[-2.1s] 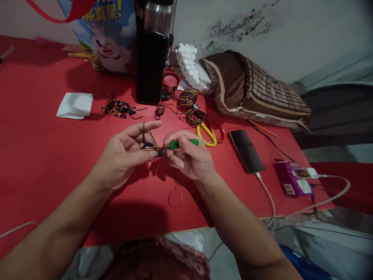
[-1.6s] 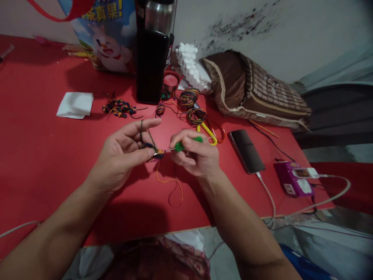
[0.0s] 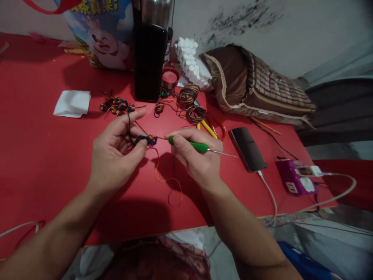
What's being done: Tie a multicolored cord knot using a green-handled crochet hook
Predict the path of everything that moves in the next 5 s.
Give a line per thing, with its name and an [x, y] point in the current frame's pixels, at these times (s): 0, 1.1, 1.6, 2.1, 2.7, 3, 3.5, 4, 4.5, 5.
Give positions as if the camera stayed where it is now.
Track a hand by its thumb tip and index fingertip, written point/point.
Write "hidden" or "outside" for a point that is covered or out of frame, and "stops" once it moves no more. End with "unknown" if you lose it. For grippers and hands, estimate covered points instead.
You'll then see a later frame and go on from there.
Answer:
green-handled crochet hook: [189, 145] [181, 152] [178, 155] [182, 144] [185, 147] [182, 153] [180, 145] [182, 138] [193, 141] [194, 141]
multicolored cord knot with trailing ends: [149, 142] [155, 147] [154, 144] [152, 142] [155, 143] [155, 145] [156, 143] [157, 146] [156, 154] [155, 152]
left hand: [151, 139]/[148, 111] [156, 144]/[149, 108] [156, 146]/[150, 108] [154, 137]/[148, 114] [153, 141]/[146, 106] [156, 145]/[151, 108] [158, 144]/[151, 109] [159, 150]/[157, 121] [158, 151]/[160, 122] [156, 148]/[159, 119]
right hand: [172, 135]/[167, 138] [166, 146]/[161, 135] [161, 149]/[151, 139] [156, 143]/[160, 135] [174, 139]/[166, 133] [165, 145]/[159, 141] [164, 137]/[165, 135] [177, 130]/[170, 136] [184, 132]/[180, 141] [186, 129]/[181, 139]

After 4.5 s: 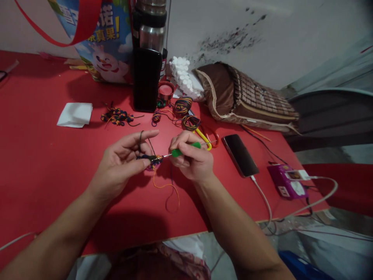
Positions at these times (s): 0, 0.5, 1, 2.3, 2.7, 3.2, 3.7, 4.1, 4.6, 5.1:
green-handled crochet hook: [186, 149] [187, 149] [188, 150] [162, 173] [163, 180] [181, 167] [179, 155] [174, 149] [172, 146] [170, 147]
multicolored cord knot with trailing ends: [153, 161] [153, 159] [151, 156] [148, 151] [144, 149] [144, 155] [155, 162] [152, 147] stops
left hand: [155, 158]/[157, 132] [153, 156]/[156, 130] [151, 155]/[154, 130] [150, 151]/[145, 124] [145, 148]/[145, 115] [144, 155]/[153, 123] [158, 160]/[159, 135] [155, 152]/[150, 126] [154, 148]/[144, 124] [153, 148]/[145, 121]
right hand: [178, 141]/[175, 149] [179, 139]/[176, 148] [177, 142]/[176, 148] [147, 164]/[142, 157] [148, 169]/[145, 163] [164, 159]/[161, 164] [173, 146]/[170, 152] [169, 141]/[164, 141] [172, 139]/[161, 133] [168, 142]/[157, 136]

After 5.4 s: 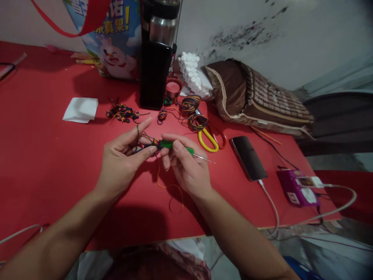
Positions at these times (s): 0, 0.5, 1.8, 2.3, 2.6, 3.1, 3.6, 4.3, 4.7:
green-handled crochet hook: [177, 148] [176, 154] [181, 156] [190, 156] [194, 157] [197, 154] [180, 145] [175, 147] [171, 156]
multicolored cord knot with trailing ends: [156, 146] [152, 148] [153, 147] [150, 146] [148, 148] [149, 154] [157, 145] [151, 143] [152, 146]
left hand: [160, 146]/[151, 118] [155, 145]/[147, 115] [157, 147]/[147, 114] [154, 148]/[144, 112] [154, 149]/[148, 115] [154, 154]/[153, 122] [159, 149]/[152, 120] [157, 145]/[144, 113] [158, 147]/[155, 119]
right hand: [174, 141]/[164, 135] [173, 155]/[163, 143] [176, 154]/[164, 139] [184, 154]/[173, 143] [188, 154]/[177, 145] [195, 149]/[181, 147] [179, 137]/[167, 132] [174, 141]/[162, 135] [166, 154]/[156, 136]

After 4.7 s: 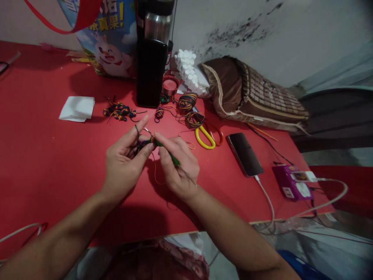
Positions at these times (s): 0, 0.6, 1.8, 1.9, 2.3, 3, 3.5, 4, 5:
green-handled crochet hook: [167, 152] [177, 145] [193, 145] [193, 145] [185, 151] [172, 166] [181, 160] [189, 150] [182, 146]
multicolored cord knot with trailing ends: [149, 144] [154, 150] [155, 149] [156, 149] [157, 147] [145, 139] [146, 141] [149, 146] [156, 149]
left hand: [155, 144]/[151, 117] [157, 149]/[157, 127] [158, 148]/[159, 121] [157, 148]/[159, 121] [158, 147]/[155, 121] [149, 137]/[148, 117] [149, 138]/[150, 120] [147, 144]/[153, 122] [158, 148]/[158, 127]
right hand: [163, 151]/[152, 134] [183, 123]/[162, 143] [200, 121]/[174, 138] [199, 122]/[174, 139] [184, 138]/[163, 143] [156, 161]/[147, 146] [168, 153]/[155, 146] [182, 141]/[171, 139] [181, 133]/[170, 140]

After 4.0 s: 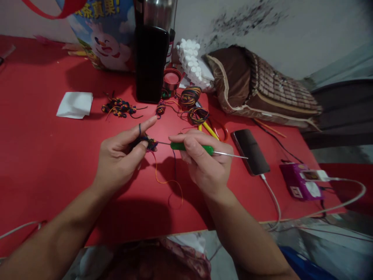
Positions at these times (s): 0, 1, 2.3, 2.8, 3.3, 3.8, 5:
green-handled crochet hook: [192, 149] [185, 144] [172, 143] [172, 138] [172, 140] [177, 141] [181, 141]
multicolored cord knot with trailing ends: [149, 144] [156, 147] [148, 141] [153, 139] [151, 140] [149, 138] [148, 137]
left hand: [147, 141]/[153, 118] [158, 145]/[159, 123] [148, 139]/[146, 119] [154, 140]/[153, 125] [152, 138]/[149, 137] [150, 136]/[146, 134] [148, 134]/[145, 132]
right hand: [184, 138]/[172, 137] [184, 129]/[171, 137] [170, 133]/[157, 135] [169, 127]/[161, 128] [171, 130]/[160, 129] [175, 132]/[161, 129] [177, 131]/[165, 132]

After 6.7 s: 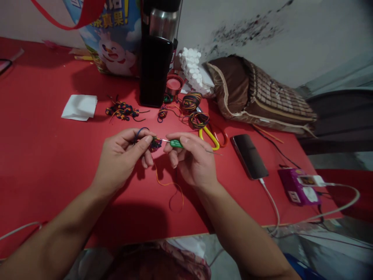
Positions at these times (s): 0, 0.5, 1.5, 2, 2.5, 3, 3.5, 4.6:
left hand: [154, 139]/[154, 138] [155, 142]/[153, 137] [158, 141]/[154, 138] [159, 142]/[154, 140] [159, 142]/[154, 140] [160, 142]/[154, 140] [160, 141]/[154, 140] [161, 147]/[160, 135]

